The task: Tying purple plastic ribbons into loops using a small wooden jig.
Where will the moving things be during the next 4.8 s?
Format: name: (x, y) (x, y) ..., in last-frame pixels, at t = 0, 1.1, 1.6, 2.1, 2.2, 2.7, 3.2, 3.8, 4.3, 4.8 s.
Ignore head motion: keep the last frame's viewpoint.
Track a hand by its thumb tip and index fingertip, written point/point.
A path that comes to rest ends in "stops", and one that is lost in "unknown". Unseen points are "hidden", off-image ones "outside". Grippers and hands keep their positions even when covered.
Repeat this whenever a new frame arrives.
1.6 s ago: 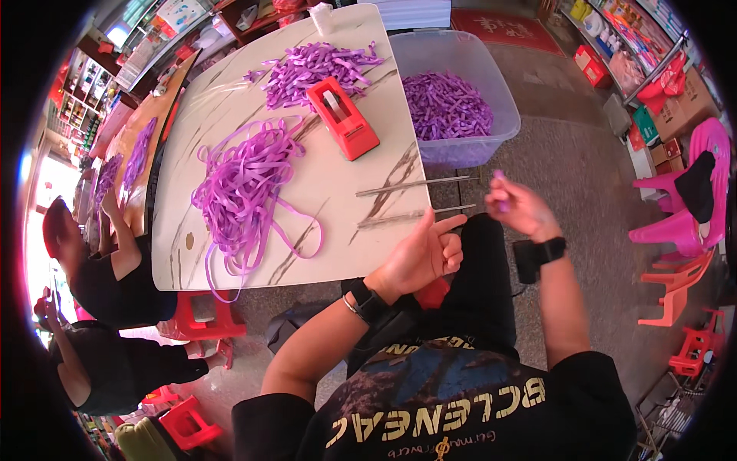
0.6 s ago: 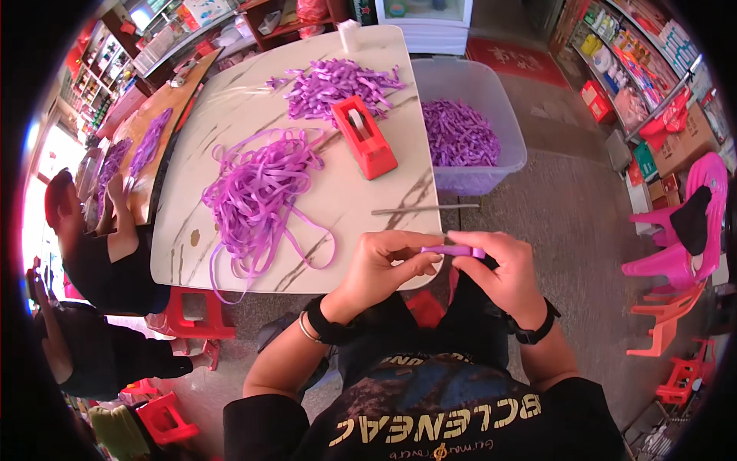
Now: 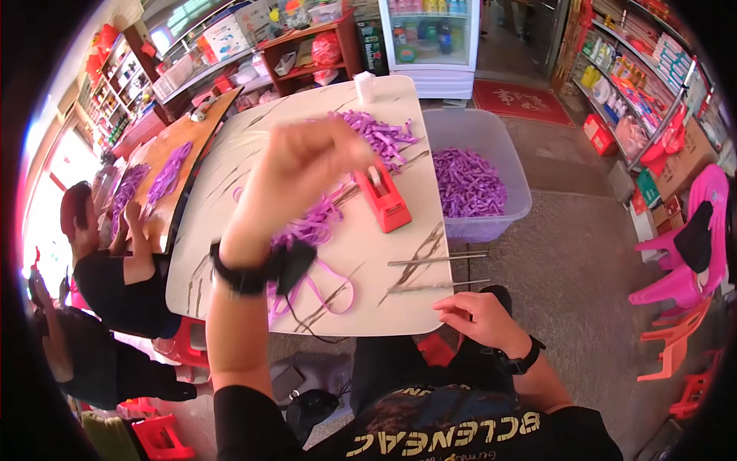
purple ribbon strip: hidden hidden hidden hidden hidden hidden hidden (308, 255) (233, 179) (444, 205)
left hand: (361, 147)/(363, 155) (382, 434)/(425, 409) (386, 424)/(423, 398) (394, 406)/(422, 377) (395, 407)/(421, 376) (353, 381)/(379, 348) (328, 258)/(328, 244) (314, 253)/(307, 251) (214, 101)/(225, 105) (429, 193)/(421, 201)
right hand: (444, 320)/(440, 309) (440, 341)/(435, 331) (437, 347)/(431, 335) (437, 350)/(430, 338) (436, 351)/(430, 339) (433, 350)/(430, 339) (437, 347)/(430, 335) (437, 346)/(431, 332) (437, 345)/(431, 333) (462, 275)/(457, 247)

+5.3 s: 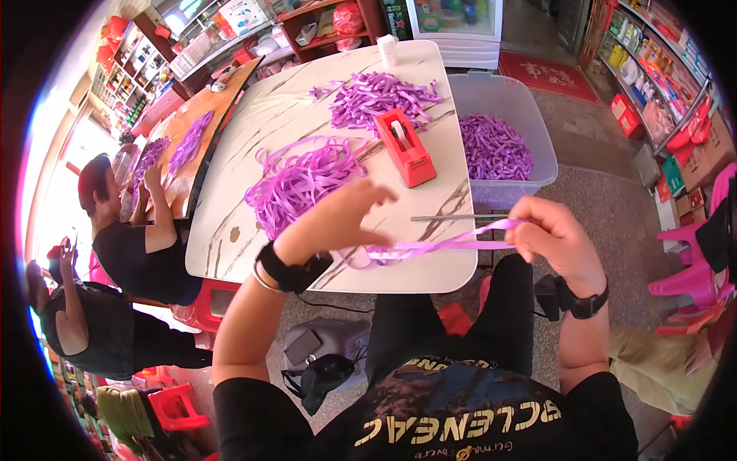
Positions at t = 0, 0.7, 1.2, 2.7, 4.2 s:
purple ribbon strip: (461, 240) (567, 264) (534, 285) (498, 218) (494, 294)
left hand: (387, 241)/(395, 205) (415, 217)/(424, 195) (539, 250)/(530, 266) (482, 205)/(482, 204) (487, 208)/(479, 205)
right hand: (515, 232)/(513, 241) (583, 258)/(575, 263) (558, 247)/(546, 267) (504, 226)/(496, 228) (489, 393)/(489, 386)

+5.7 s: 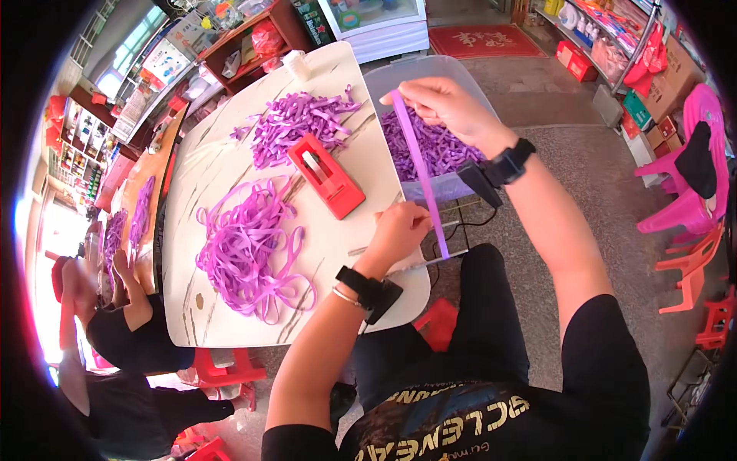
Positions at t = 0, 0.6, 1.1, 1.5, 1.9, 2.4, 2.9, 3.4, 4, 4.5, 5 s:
purple ribbon strip: (421, 173) (436, 227) (449, 274) (452, 269) (435, 221) (442, 243) (442, 239) (441, 238) (442, 241) (441, 242) (444, 252)
left hand: (429, 224)/(423, 220) (432, 225)/(429, 220) (434, 227)/(427, 225) (433, 227)/(427, 226) (416, 209)/(415, 215) (432, 222)/(429, 218) (435, 225)/(424, 225) (429, 258)/(437, 265) (427, 264)/(447, 269) (418, 259)/(446, 266) (426, 271)/(443, 268)
right hand: (406, 91)/(388, 106) (426, 188)/(427, 201) (468, 325)/(458, 328) (480, 312)/(464, 315) (432, 179)/(420, 187) (441, 237)/(432, 242) (448, 256)/(447, 256) (448, 259)/(443, 262) (451, 259)/(450, 265) (452, 255)/(455, 270) (340, 173)/(351, 176)

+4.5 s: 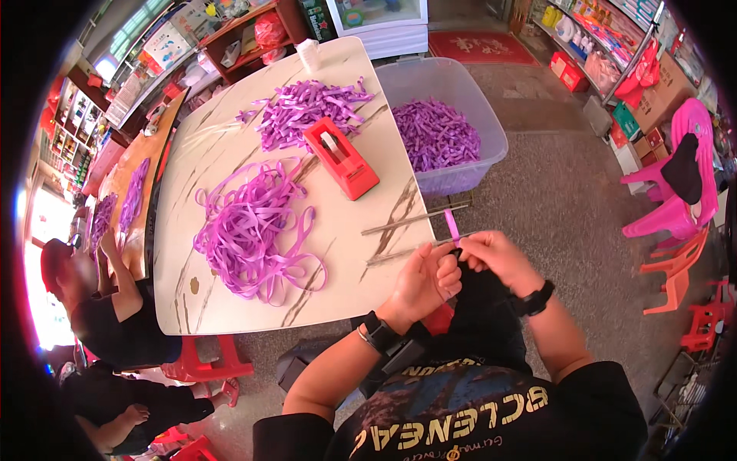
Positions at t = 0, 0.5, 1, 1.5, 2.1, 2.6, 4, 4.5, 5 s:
purple ribbon strip: (453, 226) (456, 235) (456, 239) (458, 240) (457, 234) stops
left hand: (431, 241)/(458, 248) (438, 253)/(455, 250) (438, 254)/(450, 254) (438, 256)/(461, 246) (438, 253)/(455, 249) (438, 254)/(459, 248) (433, 258)/(459, 247) unknown
right hand: (462, 239)/(463, 254) (355, 157)/(365, 162) (360, 172)/(363, 177) (371, 183)/(388, 178) (448, 223)/(458, 223) (455, 225)/(466, 217) (437, 227)/(434, 232) (457, 219)/(465, 227) (456, 219)/(455, 227)

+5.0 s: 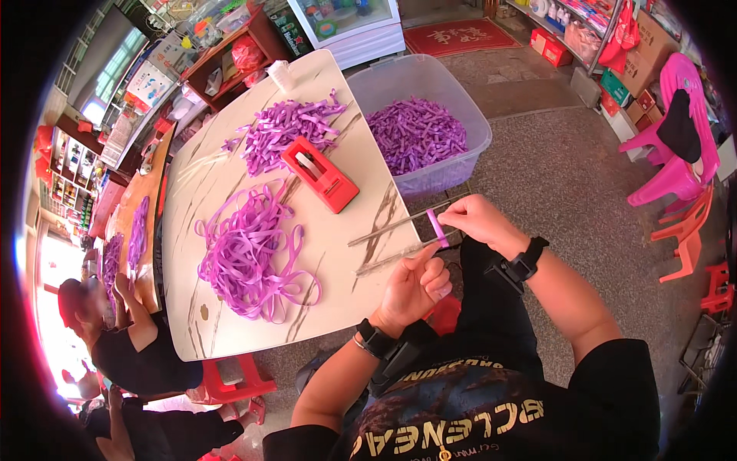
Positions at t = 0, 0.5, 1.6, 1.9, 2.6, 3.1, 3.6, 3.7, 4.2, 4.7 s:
purple ribbon strip: (438, 228) (437, 228) (434, 226) (436, 228) (436, 229) (436, 229) (447, 225) (450, 222) (555, 181) (404, 91)
left hand: (420, 260)/(444, 242) (419, 261)/(444, 242) (419, 261)/(443, 243) (420, 260)/(442, 244) (420, 260)/(444, 241) (417, 259)/(443, 244) (420, 253)/(448, 241) (421, 252)/(453, 239) (434, 239)/(440, 259) (442, 245)/(460, 237)
right hand: (439, 217)/(441, 225) (439, 221)/(440, 228) (428, 221)/(445, 219) (439, 219)/(446, 222) (434, 229)/(426, 231) (431, 223)/(422, 230) (446, 209)/(438, 218) (449, 207)/(444, 215) (553, 169)/(542, 167) (403, 77)/(396, 82)

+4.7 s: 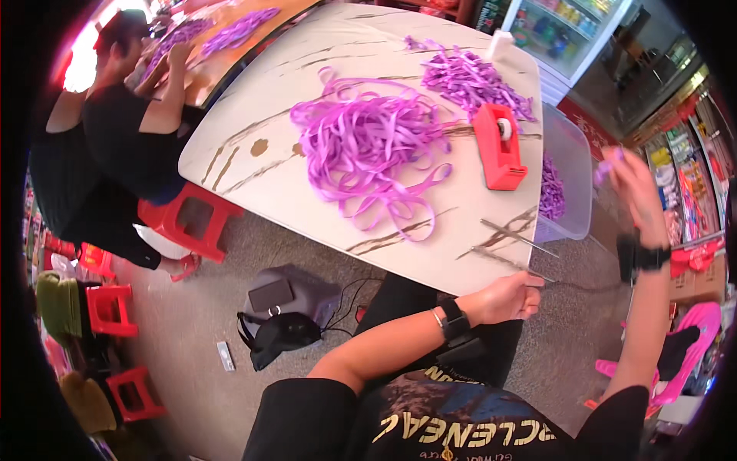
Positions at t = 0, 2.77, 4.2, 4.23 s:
loose purple ribbon strip: hidden (659, 367) (587, 408) (587, 407)
left hand: (534, 281)/(548, 286) (253, 272)/(244, 269) (254, 291)/(251, 294) (257, 292)/(253, 295)
right hand: (616, 162)/(605, 158) (698, 365)/(701, 354) (625, 392)/(626, 386) (625, 393)/(626, 387)

